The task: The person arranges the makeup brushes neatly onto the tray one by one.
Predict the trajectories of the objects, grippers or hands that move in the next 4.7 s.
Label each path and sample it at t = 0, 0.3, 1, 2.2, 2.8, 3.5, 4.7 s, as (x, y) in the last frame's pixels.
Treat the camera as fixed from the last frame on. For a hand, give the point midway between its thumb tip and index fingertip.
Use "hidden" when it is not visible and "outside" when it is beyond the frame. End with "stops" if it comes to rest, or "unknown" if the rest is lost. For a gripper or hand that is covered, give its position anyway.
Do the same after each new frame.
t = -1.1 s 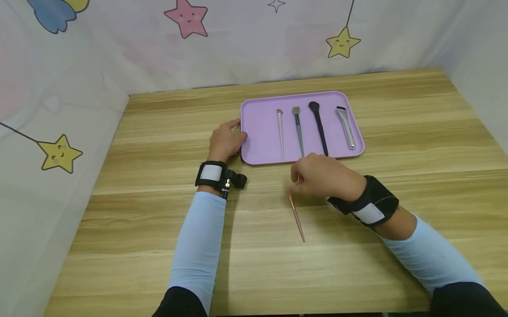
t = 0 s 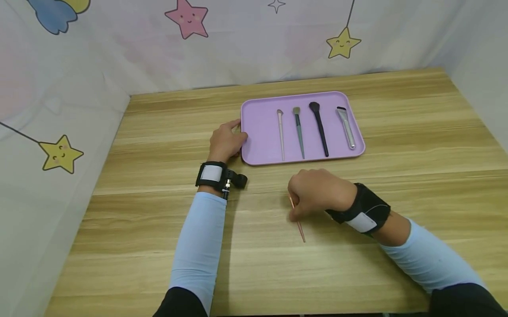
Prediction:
thin pink makeup brush: (297, 217) (299, 210) (291, 196) (286, 166) (283, 158) (277, 146) (271, 147)
right hand: (291, 212) (298, 205) (291, 198) (276, 164) (274, 157) (269, 145) (264, 147)

